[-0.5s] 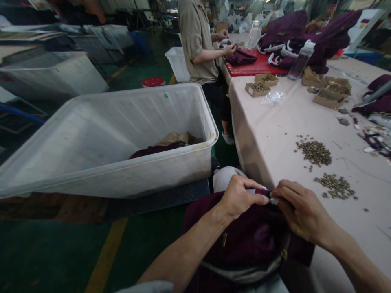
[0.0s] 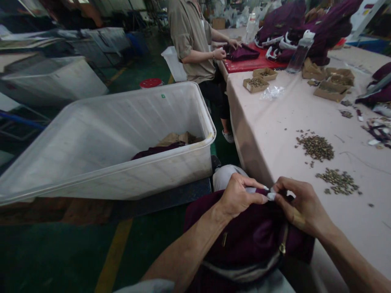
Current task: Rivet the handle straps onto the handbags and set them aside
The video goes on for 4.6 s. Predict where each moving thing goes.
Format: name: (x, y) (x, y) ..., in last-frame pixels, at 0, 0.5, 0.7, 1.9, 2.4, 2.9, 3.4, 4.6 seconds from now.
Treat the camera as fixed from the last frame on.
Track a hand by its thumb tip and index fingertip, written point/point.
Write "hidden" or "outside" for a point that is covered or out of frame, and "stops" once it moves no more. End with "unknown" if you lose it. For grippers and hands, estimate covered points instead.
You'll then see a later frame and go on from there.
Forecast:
purple handbag with white-wrapped handle: (247, 238) (249, 234) (249, 237) (251, 224) (250, 234) (250, 247) (248, 247) (250, 252)
left hand: (271, 203)/(270, 194) (258, 191)/(261, 188) (264, 193)/(263, 187) (277, 195)/(271, 194) (278, 203)/(274, 199) (282, 213)/(279, 208) (285, 217)/(284, 211) (287, 228)/(291, 224)
right hand: (276, 198)/(276, 200) (281, 195)/(274, 192) (288, 199)/(277, 194) (330, 193)/(332, 195) (332, 194)/(332, 195) (333, 198)/(335, 197) (301, 219)/(295, 218) (300, 223)/(304, 228)

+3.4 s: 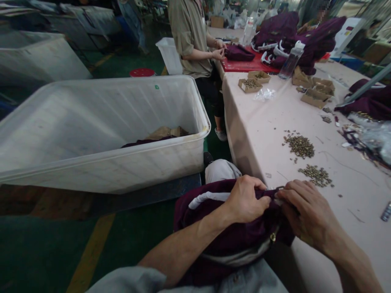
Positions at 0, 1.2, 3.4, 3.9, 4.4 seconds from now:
purple handbag with white-wrapped handle: (235, 228) (238, 233) (194, 222) (214, 232) (232, 241)
left hand: (269, 200)/(269, 196) (271, 210)/(274, 207) (188, 197)/(193, 190) unknown
right hand: (283, 202)/(278, 201) (281, 207)/(285, 211) unknown

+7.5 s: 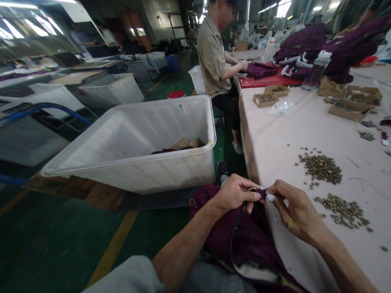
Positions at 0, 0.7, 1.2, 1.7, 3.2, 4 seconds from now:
purple handbag with white-wrapped handle: (244, 240) (239, 228) (252, 202) (247, 203) (238, 211) (232, 218)
left hand: (264, 198)/(267, 197) (261, 192)/(265, 191) (257, 182)/(260, 184) unknown
right hand: (274, 197)/(271, 202) (267, 190)/(268, 195) (269, 184)/(266, 179) (254, 191)/(253, 188) (299, 174)/(304, 178) (314, 180)/(311, 179)

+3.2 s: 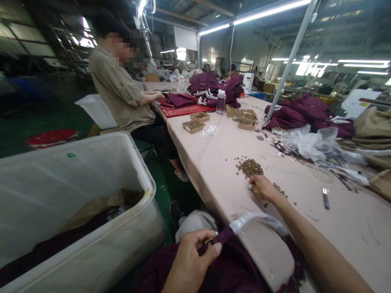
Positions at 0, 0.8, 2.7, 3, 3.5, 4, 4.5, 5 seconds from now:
purple handbag with white-wrapped handle: (223, 273) (221, 290) outside outside outside outside outside outside
left hand: (222, 245)/(220, 240) (225, 252)/(222, 247) (230, 267)/(229, 258) (229, 264)/(228, 255) (227, 266)/(228, 258) (229, 269)/(231, 260) (229, 292)/(227, 274) (222, 289)/(225, 272)
right hand: (248, 186)/(253, 188) (258, 186)/(257, 187) (254, 203)/(255, 203) (242, 241)/(239, 245) (235, 250)/(233, 255) (235, 258)/(231, 254) (242, 273)/(231, 251) (231, 275)/(232, 273)

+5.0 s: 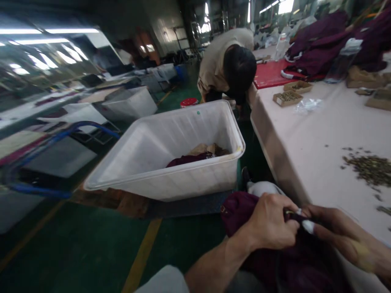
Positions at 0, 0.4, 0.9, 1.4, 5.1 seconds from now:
purple handbag with white-wrapped handle: (281, 259) (298, 258) (298, 259) (301, 255) hidden
left hand: (299, 229)/(304, 222) (299, 222)/(303, 216) (298, 220)/(301, 217) (302, 215)/(303, 208) unknown
right hand: (310, 228)/(306, 228) (312, 224)/(306, 225) (309, 223)/(304, 223) (316, 216)/(309, 212) unknown

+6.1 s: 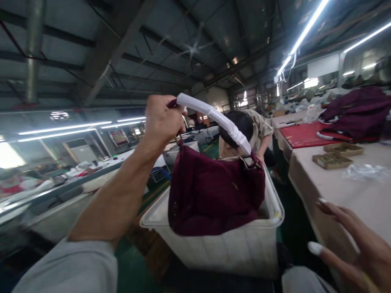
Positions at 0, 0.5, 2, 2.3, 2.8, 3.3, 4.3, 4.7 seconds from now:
purple handbag with white-wrapped handle: (214, 194) (234, 258) outside outside outside outside outside outside
left hand: (183, 107)/(184, 116) (205, 78)/(205, 92) outside outside outside outside outside outside
right hand: (320, 244)/(324, 203) (320, 281)/(324, 236) outside outside outside outside unknown

